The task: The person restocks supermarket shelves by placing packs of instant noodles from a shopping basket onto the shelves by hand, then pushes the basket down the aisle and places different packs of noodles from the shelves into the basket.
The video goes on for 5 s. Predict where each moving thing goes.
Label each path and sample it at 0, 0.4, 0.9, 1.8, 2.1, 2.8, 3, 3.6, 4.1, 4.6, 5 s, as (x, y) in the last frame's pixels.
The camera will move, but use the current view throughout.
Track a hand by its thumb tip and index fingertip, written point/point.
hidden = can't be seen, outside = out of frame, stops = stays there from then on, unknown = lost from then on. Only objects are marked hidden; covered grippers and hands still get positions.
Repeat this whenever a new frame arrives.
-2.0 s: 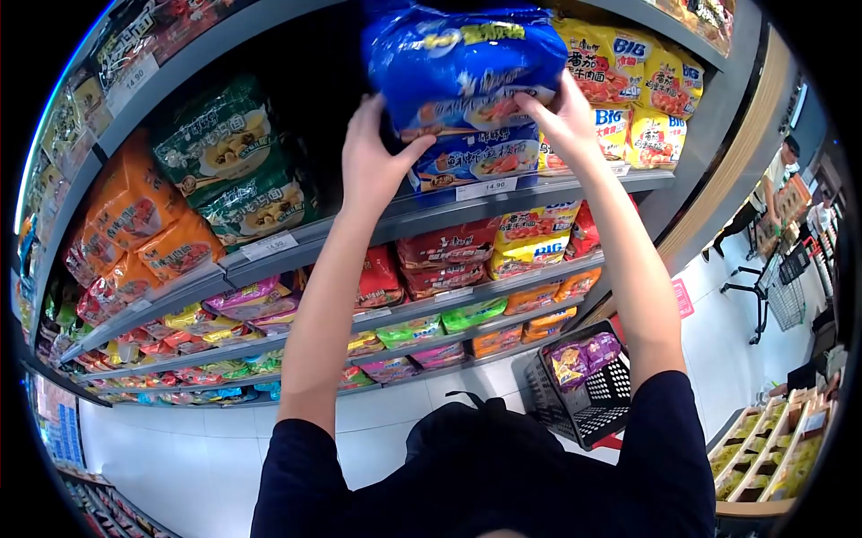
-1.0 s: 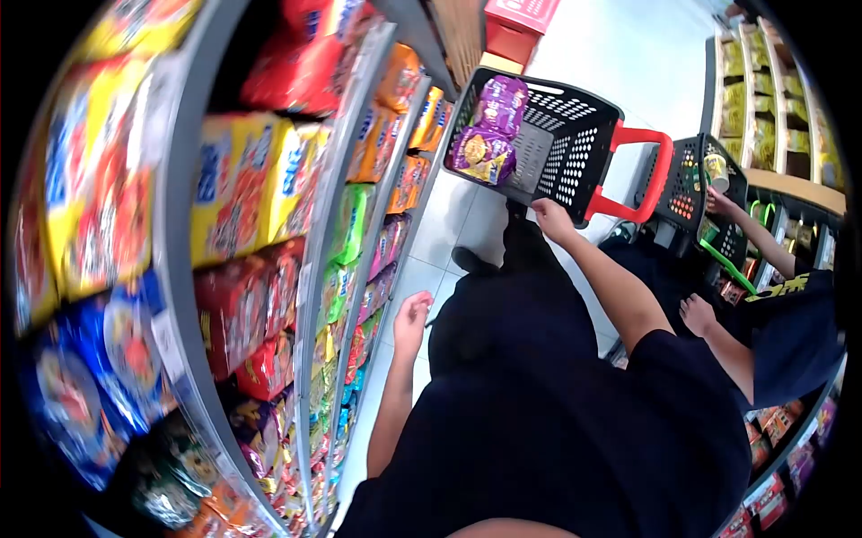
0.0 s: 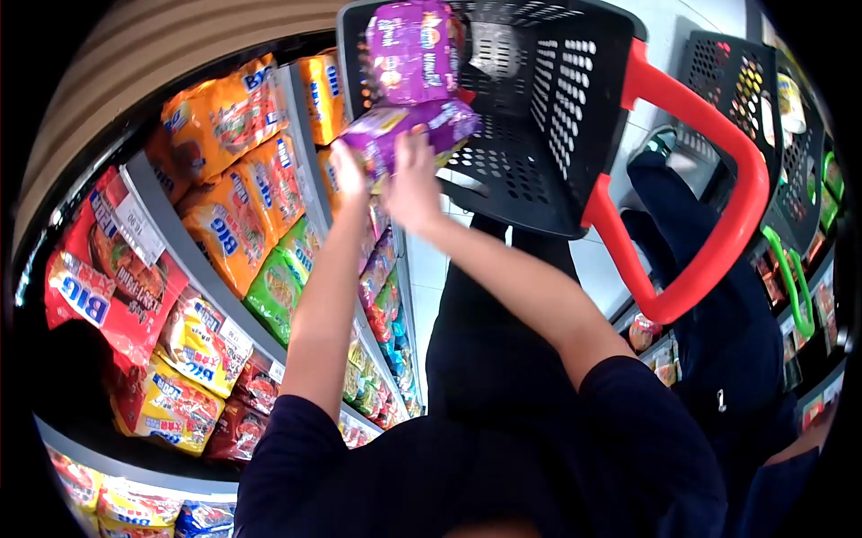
black shopping basket with red handle: (505, 101) (505, 101) (505, 101) (511, 106) (509, 107) (520, 109) (518, 109) (514, 108) (509, 106) (503, 114) (493, 130)
purple and yellow noodle multipack: (404, 137) (398, 145) (408, 142) (437, 150) stops
purple noodle multipack: (412, 51) (412, 51) (412, 51) (412, 51) (413, 53) (387, 54) (387, 54) (388, 53) (384, 55) (384, 63) (388, 93)
left hand: (335, 140)/(341, 143) (331, 156)/(331, 155) (362, 138)/(333, 134) (330, 152)/(330, 152) (420, 70)/(372, 60) (396, 93)/(351, 63) (395, 93)/(351, 62) (402, 92)/(354, 64) (397, 94)/(354, 65) (397, 100)/(353, 73) (406, 130)/(356, 108)
right hand: (387, 177)/(408, 134) (378, 200)/(408, 147) (425, 183)/(450, 135) (482, 202)/(488, 193) (481, 205)/(484, 194) (483, 209)/(488, 196) (482, 208)/(487, 195) (480, 206)/(485, 195) (481, 205)/(486, 193) (482, 210)/(487, 198) (483, 227)/(487, 213)

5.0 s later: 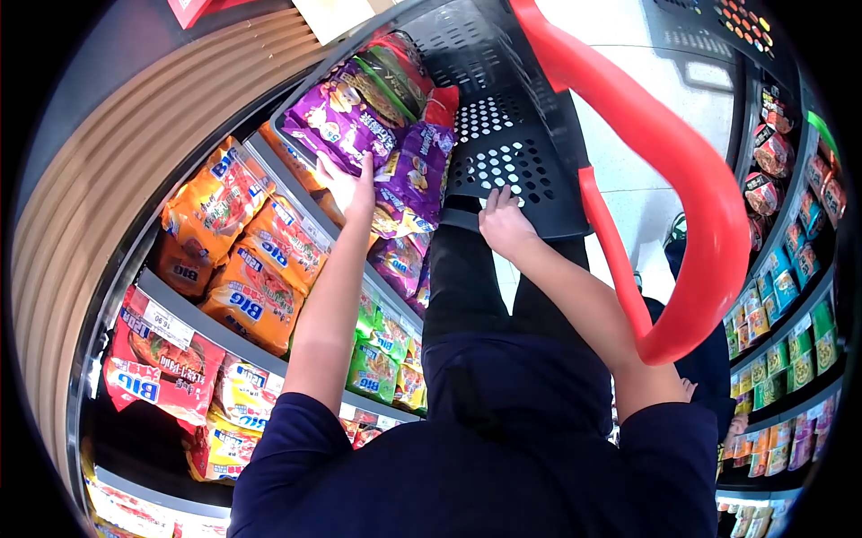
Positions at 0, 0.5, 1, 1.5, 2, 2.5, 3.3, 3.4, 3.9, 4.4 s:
black shopping basket with red handle: (458, 114) (457, 119) (435, 107) (363, 123) (376, 152) (395, 224) (476, 362) (478, 359) (481, 326) (487, 354)
purple and yellow noodle multipack: (412, 178) (412, 178) (412, 178) (388, 185) (390, 178) stops
purple noodle multipack: (339, 125) (342, 133) (329, 116) (320, 126) stops
left hand: (370, 153)/(316, 153) (368, 162)/(319, 160) (342, 150)/(307, 157) (351, 189)/(336, 187) (463, 327)/(471, 327) (435, 404)/(431, 392) (547, 420)/(544, 401) (559, 422)/(557, 404) (622, 417)/(618, 383) (526, 393)/(520, 377)
right hand: (491, 221)/(493, 203) (500, 222)/(500, 205) (471, 221)/(469, 179) (367, 185)/(364, 164) (590, 249)/(609, 189) (554, 307)/(543, 275) (570, 407)/(564, 397) (581, 407)/(576, 396) (614, 399)/(607, 393) (454, 401)/(454, 395)

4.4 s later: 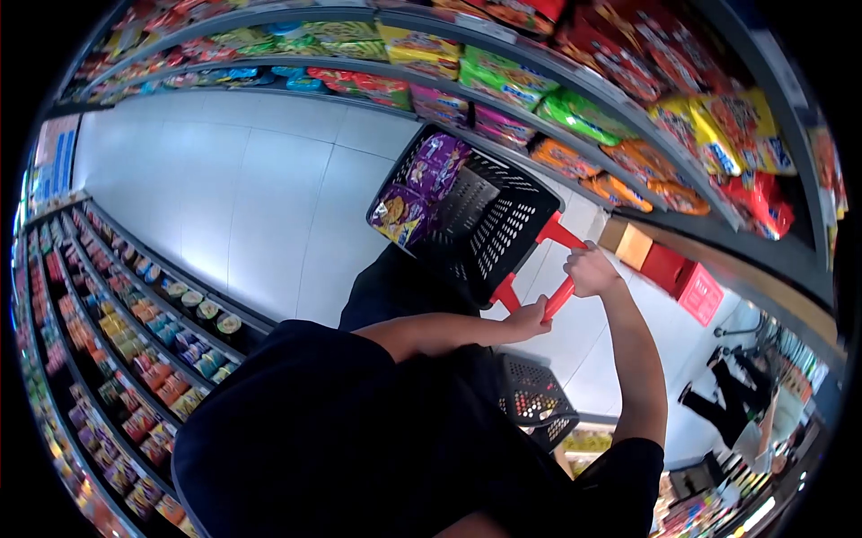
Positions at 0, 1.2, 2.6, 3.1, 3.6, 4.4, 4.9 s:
black shopping basket with red handle: (469, 213) (242, 118) (166, 110) (160, 111) (169, 116) stops
purple noodle multipack: (438, 164) (438, 164) (438, 164) (438, 164) (96, 100) (166, 109) (167, 113)
green noodle multipack: (617, 261) (617, 261) (617, 261) (617, 261) (617, 261) (617, 261) (192, 106)
left hand: (551, 324)/(542, 309) (252, 133)/(252, 132) (153, 120)/(152, 125) (139, 121)/(145, 124) (148, 108)/(147, 108) (164, 109)/(166, 100) (174, 115)/(176, 108)
right hand: (580, 281)/(578, 278) (260, 95)/(266, 95) (154, 97)/(159, 94) (143, 98)/(147, 97) (131, 107)/(141, 106) (172, 100)/(176, 98) (189, 104)/(198, 103)

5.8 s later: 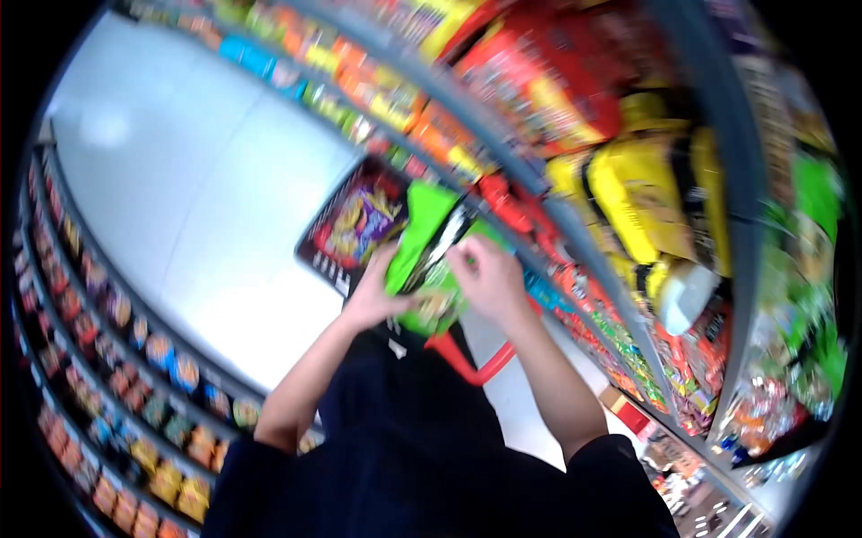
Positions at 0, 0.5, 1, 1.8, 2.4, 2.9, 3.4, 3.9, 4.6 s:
black shopping basket with red handle: (377, 235) (377, 235) (377, 235) (377, 235) (356, 216) (284, 166) (216, 113) (174, 89) (187, 81)
purple and yellow noodle multipack: (358, 225) (358, 225) (358, 225) (358, 225) (358, 225) (358, 225) (358, 225) (358, 225) (245, 96)
green noodle multipack: (438, 258) (754, 435) hidden hidden hidden hidden hidden hidden hidden
right hand: (445, 261)/(457, 251) (678, 437)/(740, 384) unknown

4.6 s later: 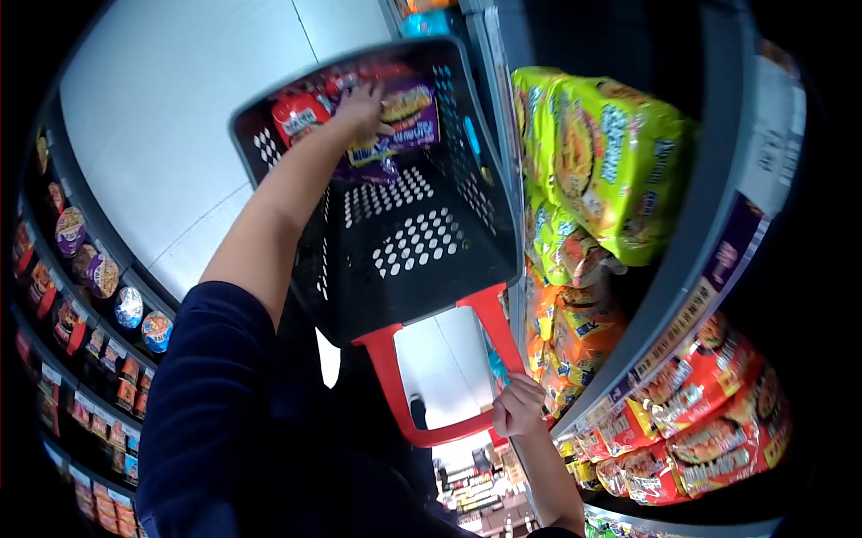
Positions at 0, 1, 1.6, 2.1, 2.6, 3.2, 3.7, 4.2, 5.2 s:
black shopping basket with red handle: (391, 195) (471, 394) (471, 394) (471, 394) (471, 394) (471, 394) (453, 404) (359, 197) (304, 6)
purple and yellow noodle multipack: (393, 118) (469, 377) (612, 513) outside outside outside hidden hidden hidden
purple noodle multipack: (366, 168) (366, 168) (366, 168) (366, 168) (366, 168) (366, 168) (366, 168) (358, 125) (379, 88)
left hand: (388, 127)/(381, 80) outside outside outside outside (513, 495)/(517, 494) (344, 416)/(345, 396) (326, 202)/(329, 197) (315, 87)/(302, 77)
right hand: (501, 399)/(504, 403) outside/(589, 504) outside outside outside outside (472, 498)/(474, 503) (429, 417)/(430, 423) (419, 342)/(421, 355)

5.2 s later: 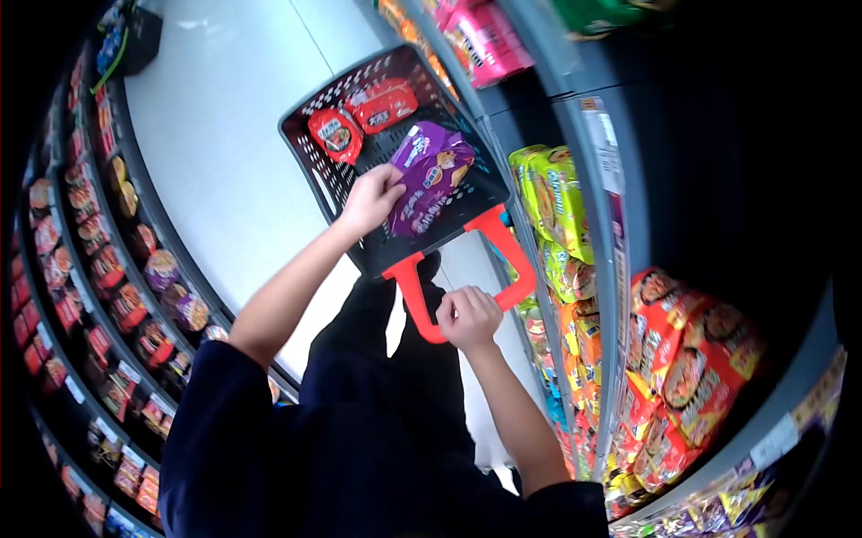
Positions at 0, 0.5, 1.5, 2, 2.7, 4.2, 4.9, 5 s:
black shopping basket with red handle: (393, 159) (414, 186) hidden hidden hidden (380, 139) (341, 60) (330, 48)
red noodle pouch: (335, 134) (335, 134) (335, 134) (335, 134) (335, 134) (334, 130) (329, 115) (331, 114)
left hand: (400, 190)/(394, 185) (86, 230)/(85, 216) unknown
right hand: (453, 297)/(454, 303) (419, 302)/(440, 302) unknown

